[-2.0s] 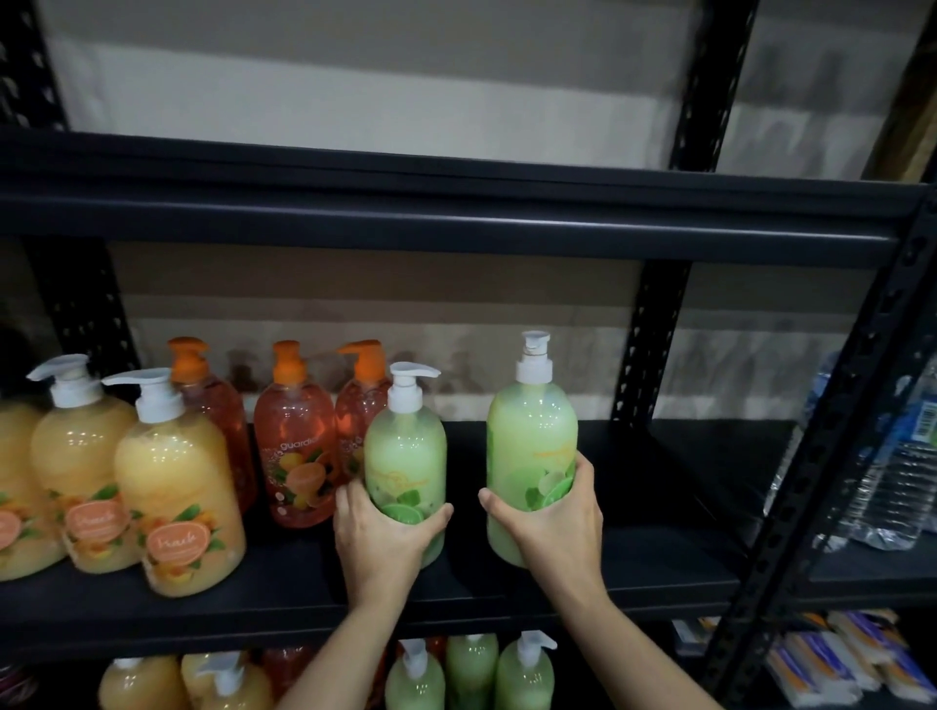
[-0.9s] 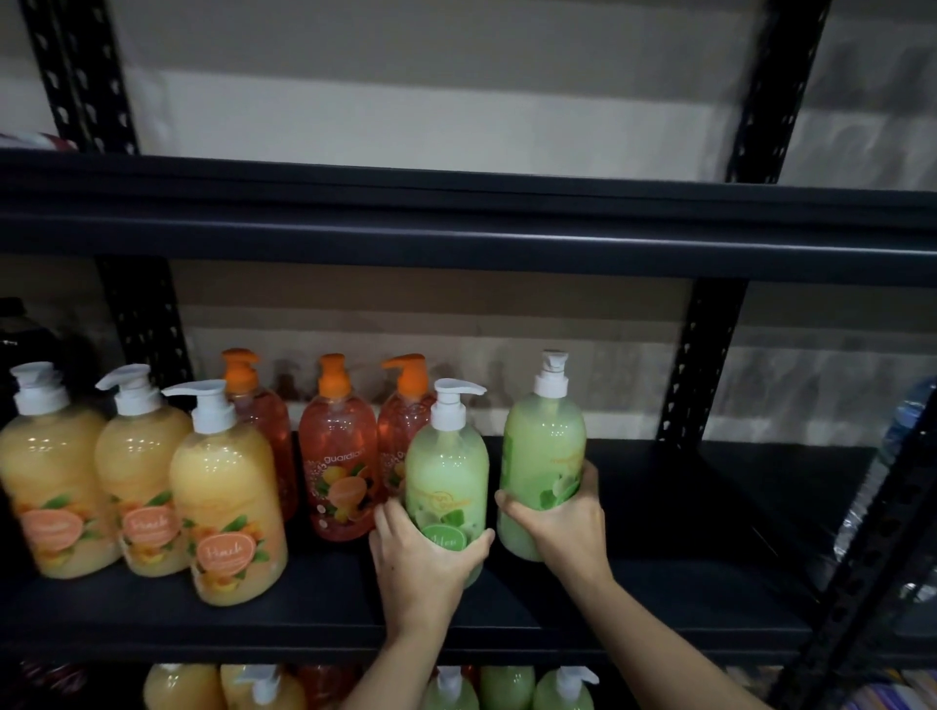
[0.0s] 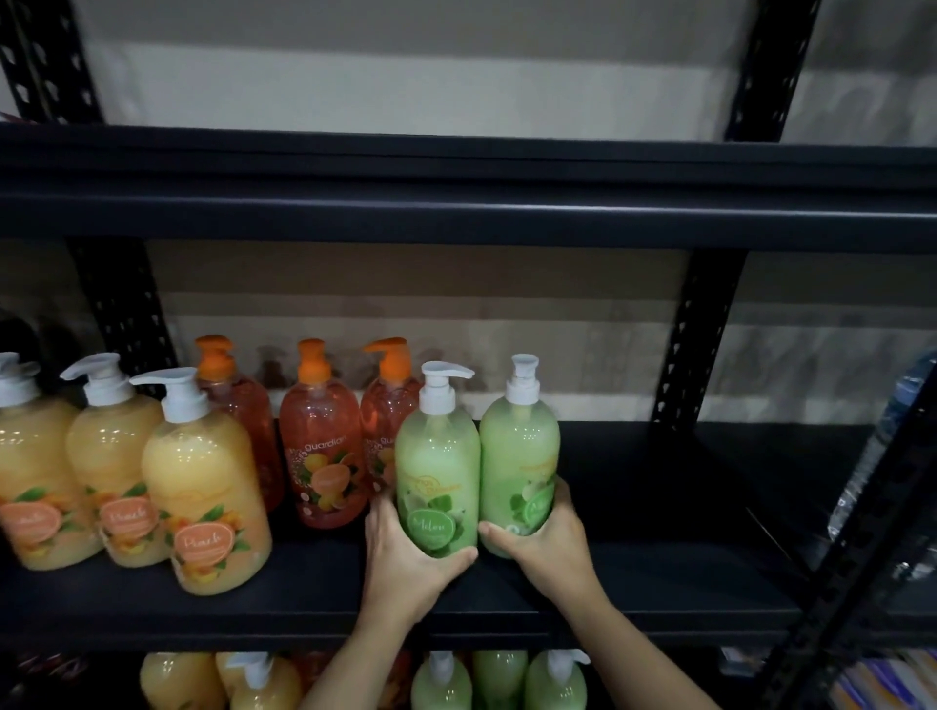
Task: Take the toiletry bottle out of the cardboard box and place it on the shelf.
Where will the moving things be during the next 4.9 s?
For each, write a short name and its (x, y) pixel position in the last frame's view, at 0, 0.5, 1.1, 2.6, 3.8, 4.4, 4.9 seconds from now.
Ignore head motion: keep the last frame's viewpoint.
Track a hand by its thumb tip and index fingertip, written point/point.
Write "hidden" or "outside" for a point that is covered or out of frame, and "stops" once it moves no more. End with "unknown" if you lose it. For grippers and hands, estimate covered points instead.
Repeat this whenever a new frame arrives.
green melon soap pump bottle: (438, 468) (437, 467) (437, 464) (602, 439) (615, 439) (612, 447) (612, 447)
green melon soap pump bottle: (518, 458) (574, 451) (681, 448) (676, 442) (681, 440) (687, 446) (687, 446)
left hand: (477, 556)/(401, 489) (478, 552)/(410, 494) (481, 553)/(415, 491) (640, 514)/(578, 471) (655, 518)/(598, 470) (397, 495)/(365, 477) (365, 479)/(311, 474)
right hand: (478, 534)/(526, 482) (532, 525)/(589, 481) (642, 522)/(689, 477) (647, 504)/(696, 465) (651, 502)/(697, 459) (525, 489)/(571, 453) (345, 490)/(424, 433)

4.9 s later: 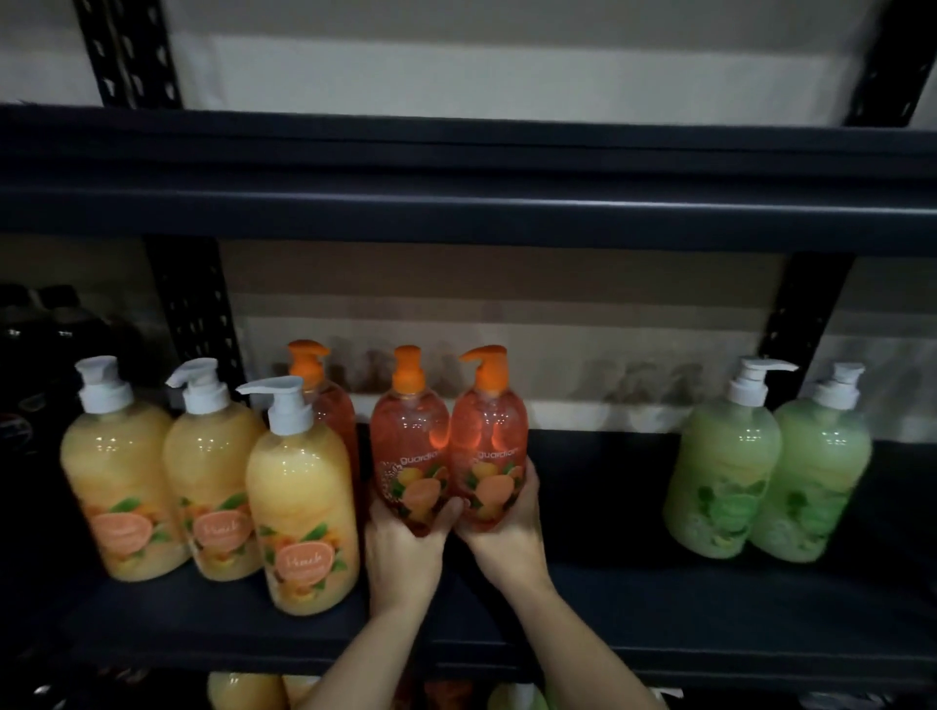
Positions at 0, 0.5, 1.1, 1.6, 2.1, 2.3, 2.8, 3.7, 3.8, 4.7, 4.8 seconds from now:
orange grapefruit soap pump bottle: (410, 447) (411, 446) (411, 446) (470, 447) (480, 449) (480, 448) (481, 446) (483, 447) (483, 447) (474, 434) (474, 434)
orange grapefruit soap pump bottle: (489, 444) (528, 446) (555, 448) (557, 448) (559, 449) (560, 448) (561, 448) stops
orange grapefruit soap pump bottle: (328, 419) (328, 419) (328, 419) (328, 419) (328, 419) (328, 419) (328, 419) (328, 419) (328, 419) (328, 419) (328, 399)
yellow peach soap pump bottle: (302, 507) (302, 507) (302, 507) (302, 507) (302, 507) (302, 507) (302, 507) (302, 507) (302, 507) (321, 504) (320, 503)
left hand: (463, 496)/(395, 486) (452, 509)/(391, 494) (449, 513)/(391, 487) (500, 519)/(454, 470) (507, 524)/(467, 470) (508, 523)/(465, 468) (507, 523)/(469, 470) (509, 521)/(468, 464) (509, 521)/(458, 462) (335, 442)/(269, 440) (335, 446)/(274, 444)
right hand: (439, 507)/(514, 447) (485, 523)/(553, 474) (526, 528)/(564, 479) (531, 526)/(552, 485) (528, 525)/(562, 480) (528, 526)/(558, 480) (528, 523)/(562, 468) (528, 521)/(560, 473) (523, 521)/(561, 467) (308, 389)/(318, 364) (296, 402)/(295, 379)

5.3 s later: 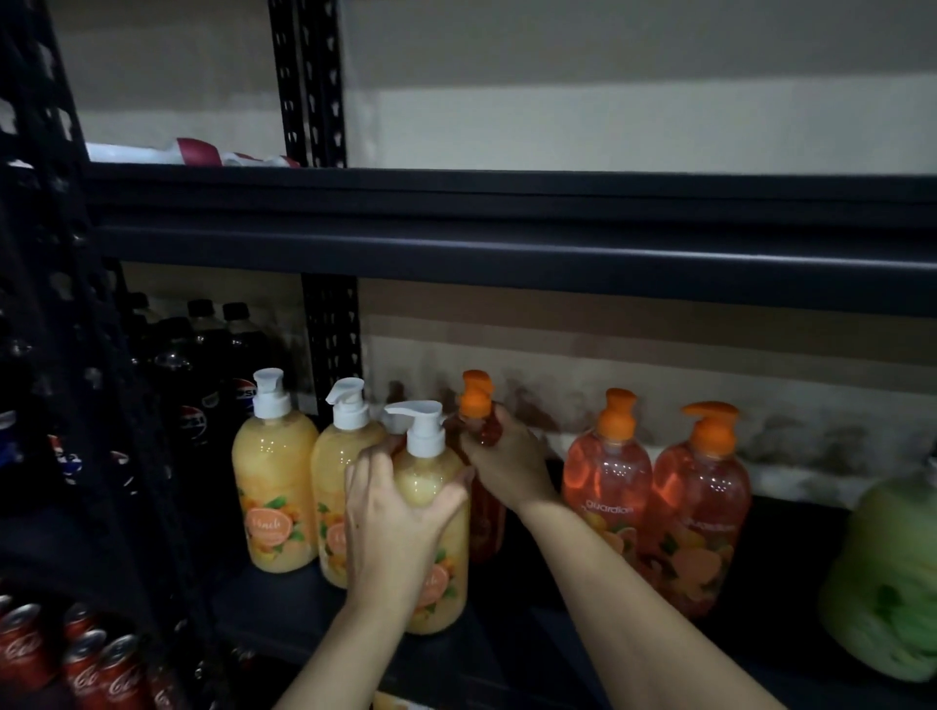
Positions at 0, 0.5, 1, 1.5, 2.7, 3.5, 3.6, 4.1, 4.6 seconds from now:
orange grapefruit soap pump bottle: (477, 468) (521, 534) (601, 580) (664, 566) (668, 556) (669, 568) stops
yellow peach soap pump bottle: (432, 524) (432, 525) (424, 524) (424, 524) (424, 524) (424, 524) (424, 524) (422, 519) (439, 506)
left hand: (470, 472)/(406, 454) (474, 485)/(406, 461) (520, 593)/(516, 542) (558, 656)/(534, 625) (563, 650)/(536, 619) (428, 562)/(391, 527) (421, 566)/(371, 523) (371, 556)/(306, 511) (379, 570)/(318, 523)
right hand: (451, 431)/(460, 422) (502, 463)/(536, 449) (603, 513)/(620, 472) (602, 652)/(731, 575) (615, 626)/(709, 582) (511, 611)/(596, 565) (480, 612)/(557, 560) (352, 600)/(471, 532) (379, 577)/(467, 535)

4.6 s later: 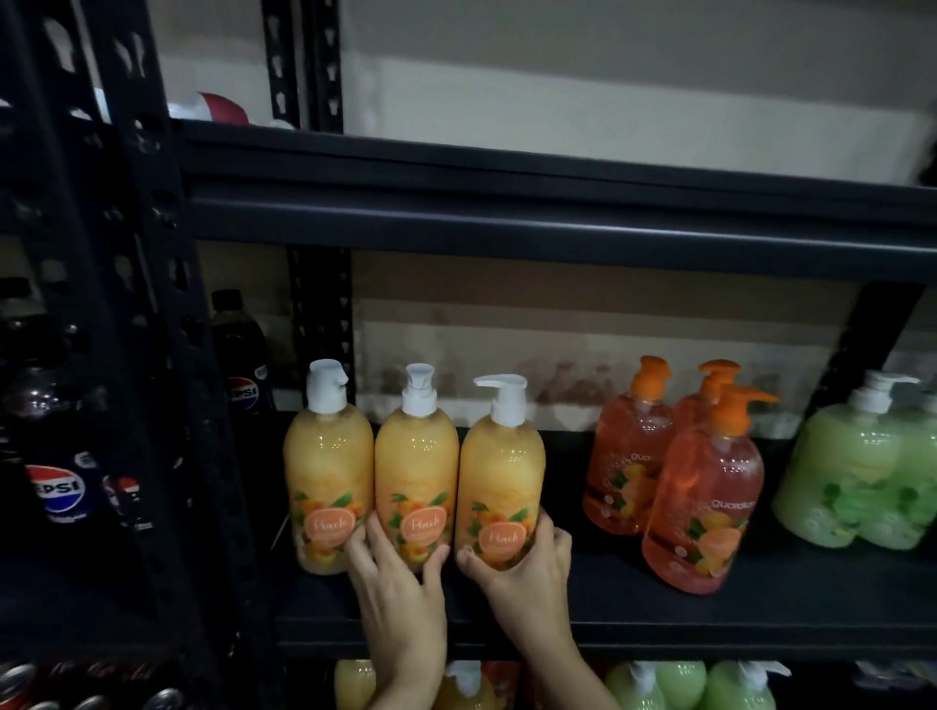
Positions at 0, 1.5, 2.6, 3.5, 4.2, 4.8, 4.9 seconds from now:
yellow peach soap pump bottle: (499, 480) (498, 438) (491, 439) (492, 442) (490, 445) (502, 442) (502, 442)
yellow peach soap pump bottle: (416, 471) (421, 438) stops
yellow peach soap pump bottle: (328, 477) (328, 477) (328, 477) (328, 477) (347, 481) (457, 488) (458, 487)
left hand: (452, 550)/(376, 517) (441, 514)/(396, 470) (435, 512)/(401, 479) (400, 540)/(380, 533) (398, 544)/(306, 521) (510, 555)/(411, 512) (509, 561)/(413, 513)
right hand: (457, 556)/(523, 503) (461, 504)/(510, 464) (459, 506)/(496, 471) (457, 506)/(491, 474) (480, 523)/(503, 483) (503, 536)/(522, 483) (505, 535)/(520, 488)

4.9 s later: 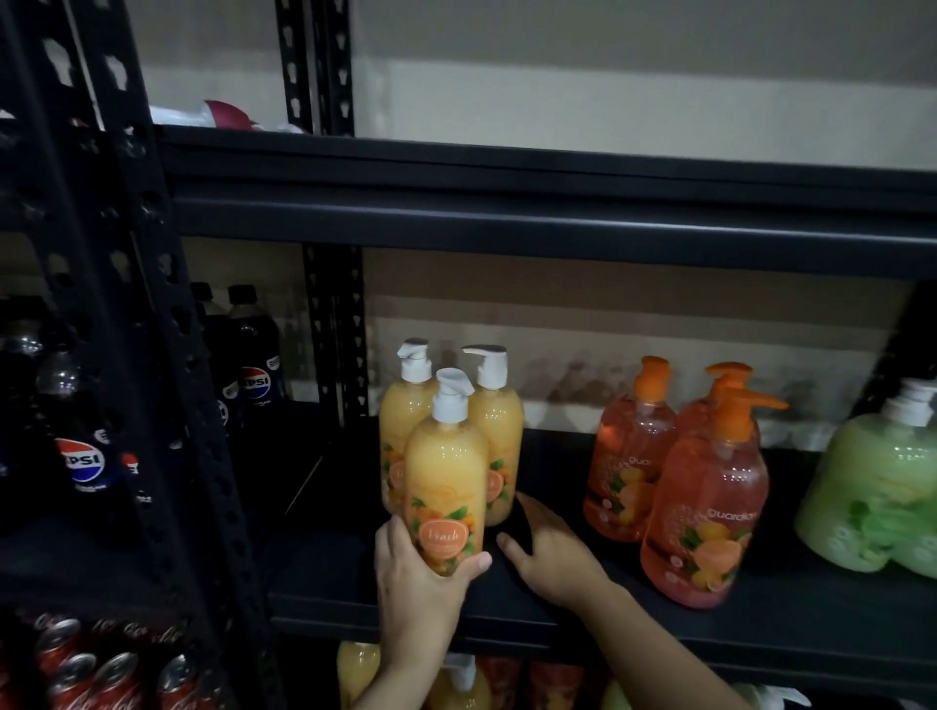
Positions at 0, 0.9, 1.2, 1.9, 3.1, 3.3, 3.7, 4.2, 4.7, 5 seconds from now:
green melon soap pump bottle: hidden outside outside outside outside outside outside outside (791, 683) (789, 681)
green melon soap pump bottle: hidden hidden hidden outside outside (683, 701) (680, 692) (680, 698) (678, 692) (674, 686)
left hand: (493, 557)/(404, 504) (485, 569)/(407, 509) (471, 583)/(395, 540) outside outside outside/(644, 709) outside/(640, 701) outside/(640, 704) outside/(642, 701) outside/(640, 700)
right hand: (498, 532)/(519, 487) (507, 533)/(524, 491) (533, 564)/(530, 530) outside outside outside outside outside outside outside

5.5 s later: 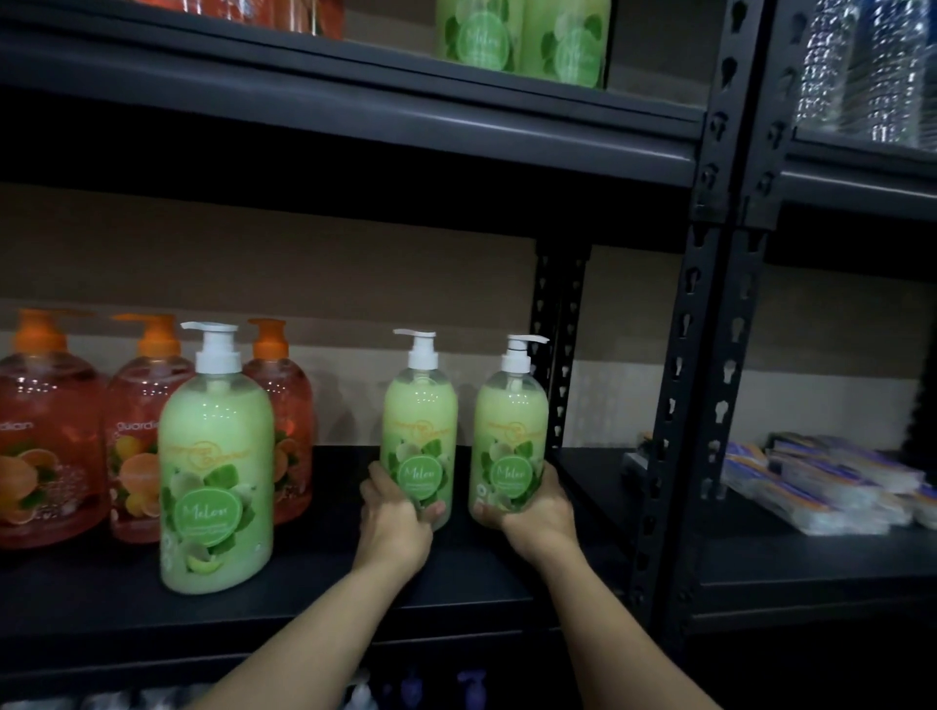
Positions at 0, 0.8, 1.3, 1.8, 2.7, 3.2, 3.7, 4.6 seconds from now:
green melon soap pump bottle: (215, 471) (215, 471) (215, 471) (215, 471) (225, 459) (294, 476) (462, 475) (482, 462)
left hand: (439, 500)/(378, 462) (454, 515)/(397, 459) (454, 513)/(398, 461) (433, 505)/(375, 459) (162, 591)/(106, 519) (182, 592)/(169, 543) (373, 579)/(345, 528) (372, 580)/(352, 528)
right hand: (473, 510)/(521, 468) (469, 507)/(523, 469) (476, 504)/(524, 470) (468, 492)/(546, 441) (141, 552)/(259, 467) (227, 568)/(312, 499) (409, 560)/(470, 501) (438, 529)/(517, 478)

